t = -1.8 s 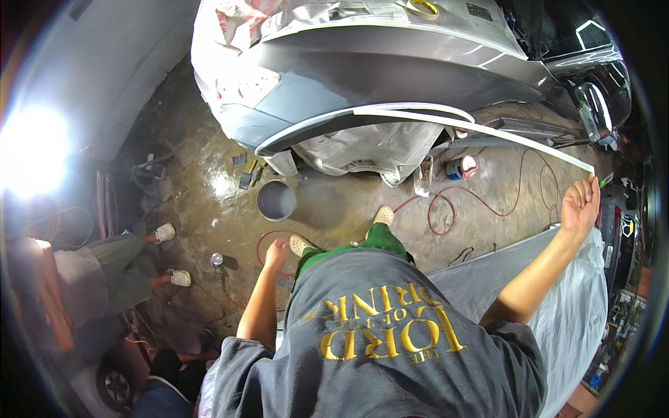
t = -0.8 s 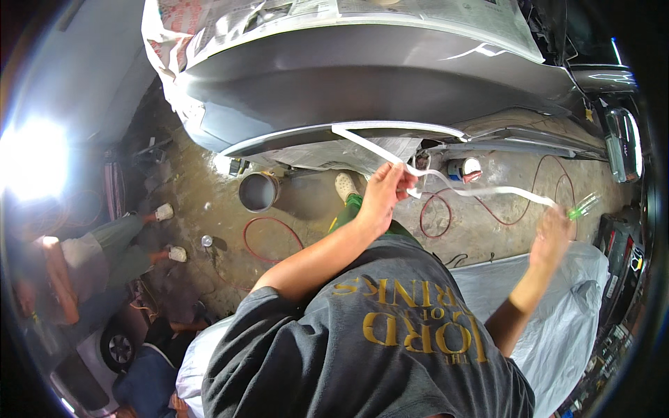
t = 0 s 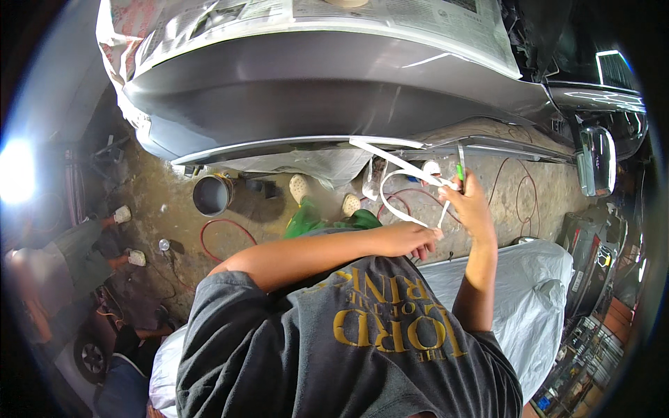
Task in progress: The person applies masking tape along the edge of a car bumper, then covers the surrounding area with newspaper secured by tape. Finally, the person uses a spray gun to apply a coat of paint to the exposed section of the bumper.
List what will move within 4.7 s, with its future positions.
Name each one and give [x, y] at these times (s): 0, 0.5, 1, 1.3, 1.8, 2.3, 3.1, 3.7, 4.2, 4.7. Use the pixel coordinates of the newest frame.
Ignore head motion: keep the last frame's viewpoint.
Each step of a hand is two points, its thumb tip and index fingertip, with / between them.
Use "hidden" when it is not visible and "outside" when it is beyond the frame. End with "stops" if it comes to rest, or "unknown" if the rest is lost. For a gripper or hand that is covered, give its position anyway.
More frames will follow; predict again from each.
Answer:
long white masking tape strip: [408, 172] [436, 168] [444, 173] [461, 193] [467, 221] [469, 227] [399, 199] stops
green utility knife: [461, 167] [505, 187] [500, 206] [500, 222] [516, 247] [510, 232] [470, 224] [428, 216] [432, 200] [427, 193]
left hand: [439, 233]/[429, 253] [400, 214]/[397, 216] [397, 225]/[392, 220] [445, 227]/[440, 210] [495, 246]/[499, 238] [396, 210]/[397, 201] [196, 174]/[195, 160] [196, 169]/[200, 150] [211, 167]/[213, 146] [232, 165]/[235, 143]
right hand: [441, 187]/[453, 183] [492, 190]/[498, 193] [496, 207]/[497, 214] [497, 228]/[494, 231] [508, 249]/[506, 249] [504, 234]/[502, 239] [462, 224]/[462, 224] [425, 222]/[428, 226] [431, 206]/[434, 209] [426, 200]/[429, 198]

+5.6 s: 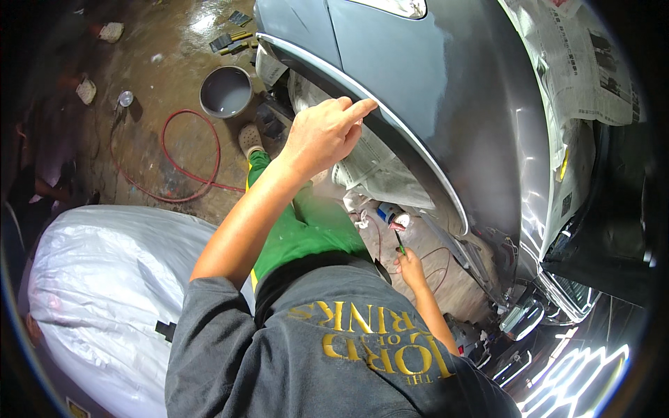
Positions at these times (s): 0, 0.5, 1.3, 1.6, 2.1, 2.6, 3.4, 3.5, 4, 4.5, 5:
green utility knife: [401, 247] [394, 247] [389, 246] [384, 243] [374, 236] [367, 233] [357, 221] [357, 221] [339, 222] [366, 175] [556, 111]
left hand: [357, 122]/[371, 104] [346, 115]/[362, 100] [302, 78]/[315, 63] [307, 80]/[318, 65] [277, 61]/[284, 47] [268, 59]/[276, 43] [257, 53]/[264, 41] [256, 52]/[264, 41] [258, 57]/[261, 42] [188, 168]/[187, 163] [246, 111]/[248, 106]
right hand: [399, 254]/[396, 251] [393, 253]/[389, 250] [387, 251]/[384, 249] [379, 247]/[377, 245] [367, 239]/[364, 237] [358, 233]/[355, 231] [346, 221]/[345, 220] [346, 221]/[345, 220] [332, 216]/[336, 213] [399, 192]/[397, 183] [618, 195]/[622, 191]

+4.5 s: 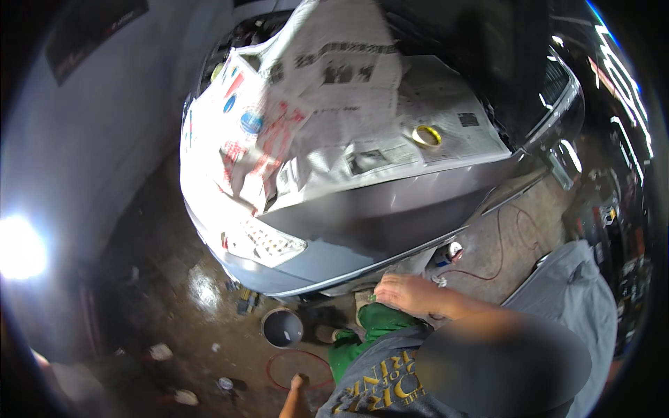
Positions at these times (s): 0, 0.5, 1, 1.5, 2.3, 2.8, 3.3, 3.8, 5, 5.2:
green utility knife: [373, 298] [373, 148] stops
large black-and-white newspaper sheet: hidden [421, 35] [350, 43] [359, 9] [552, 290] [492, 326] [511, 327] [523, 301] [530, 272] [544, 266]
small newspaper page with portrait grid and orange headline: hidden hidden hidden outside [451, 278] [433, 358] [469, 159] [433, 115] stops
left hand: [311, 383]/[308, 381] [302, 330]/[300, 327] [326, 308]/[323, 306] [339, 312]/[335, 310] [525, 255]/[517, 216] [435, 360]/[427, 351] [465, 173]/[475, 154] [510, 213]/[508, 205] [470, 254]/[467, 254] [458, 270]/[456, 267]
right hand: [379, 300]/[378, 293] [437, 101]/[435, 91] [358, 72]/[356, 62] [425, 24]/[429, 25] [583, 303]/[580, 301] [521, 350]/[519, 349] [513, 339]/[511, 340] [520, 314]/[514, 313] [554, 276]/[552, 273] [577, 273]/[575, 271]

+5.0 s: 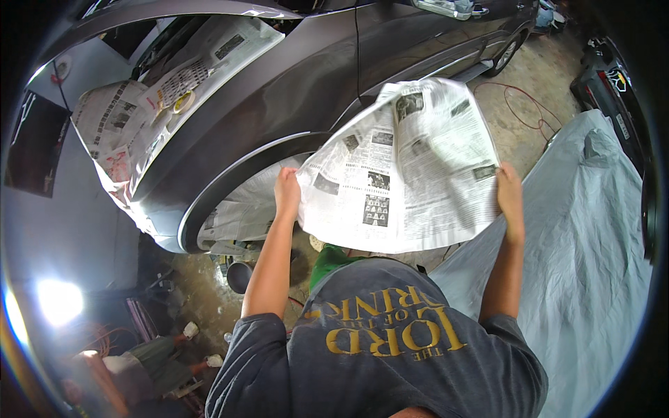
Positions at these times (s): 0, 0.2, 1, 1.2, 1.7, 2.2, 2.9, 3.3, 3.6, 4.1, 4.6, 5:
large black-and-white newspaper sheet: [397, 172] [419, 157] [442, 149] [442, 148] [447, 162] [539, 155] [460, 170] [396, 140] [340, 125] [270, 86] stops
left hand: [292, 173]/[297, 172] [301, 191]/[306, 188] [330, 198]/[332, 195] [328, 197]/[330, 194] [339, 196]/[333, 184] [494, 38]/[492, 25] [416, 170]/[427, 160] [329, 183]/[328, 179] [297, 197]/[299, 198] [282, 185]/[281, 185] [283, 182]/[282, 186] [286, 186]/[286, 190]
right hand: [500, 169]/[497, 165] [544, 160]/[538, 156] [574, 155]/[569, 148] [572, 153]/[567, 146] [576, 143]/[571, 134] unknown

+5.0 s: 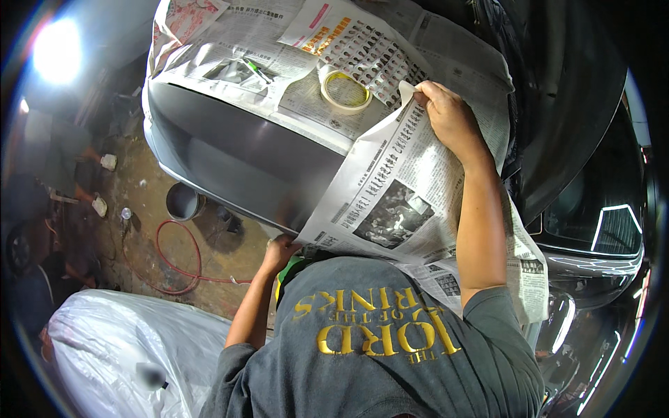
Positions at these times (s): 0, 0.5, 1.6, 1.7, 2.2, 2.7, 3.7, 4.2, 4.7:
masking tape roll with yellow core: [346, 92] [346, 92] [337, 88] [336, 82] [432, 186] [424, 195] [432, 199] [448, 174] [475, 132]
large black-and-white newspaper sheet: [418, 209] [413, 205] [403, 203] [405, 199] [431, 195] [433, 196] [427, 190] [425, 193] [426, 197]
left hand: [298, 246]/[294, 242] [305, 263]/[304, 261] [389, 188]/[392, 161] [385, 188]/[388, 161] [394, 205]/[398, 187] [398, 211]/[400, 194] [397, 208]/[396, 203] [406, 208]/[397, 197] [395, 194]/[399, 194]
right hand: [426, 95]/[419, 91] [412, 93]/[419, 100] [357, 107]/[354, 101] [363, 104]/[355, 96] [436, 225]/[441, 220] [434, 234]/[428, 218] [429, 235]/[420, 219] [436, 208]/[436, 184] [449, 158]/[449, 121]

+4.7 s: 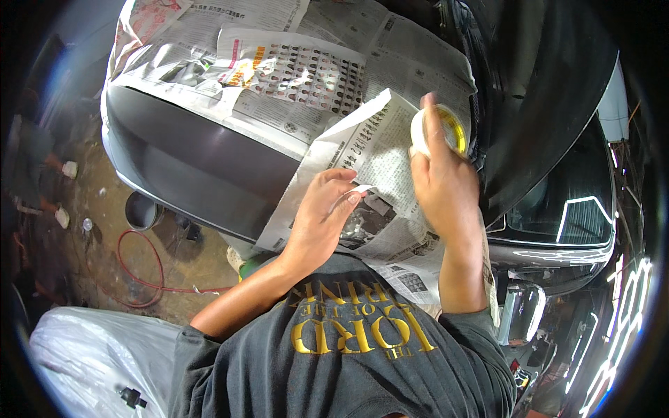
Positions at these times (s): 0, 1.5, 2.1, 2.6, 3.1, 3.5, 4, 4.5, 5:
masking tape roll with yellow core: [439, 133] [348, 102] [345, 102] [354, 88] [349, 86] [339, 90] [348, 65] [378, 157] [403, 189]
large black-and-white newspaper sheet: [387, 199] [388, 214] [390, 218] [392, 212] [391, 210] [386, 212] [386, 212] [397, 201] [406, 196]
left hand: [355, 197]/[359, 196] [369, 222]/[367, 180] [368, 212]/[374, 167] [367, 206]/[358, 166] [365, 206]/[355, 167] [363, 206]/[355, 168] [364, 201]/[355, 164] [350, 163]/[345, 147] [364, 197]/[368, 189]
right hand: [411, 159]/[412, 122] [312, 150]/[330, 133] [314, 140]/[327, 130] [345, 124]/[340, 118] [332, 136]/[338, 122] [322, 143]/[327, 121] [321, 110]/[326, 88] [372, 198]/[376, 176] [382, 231]/[395, 216]

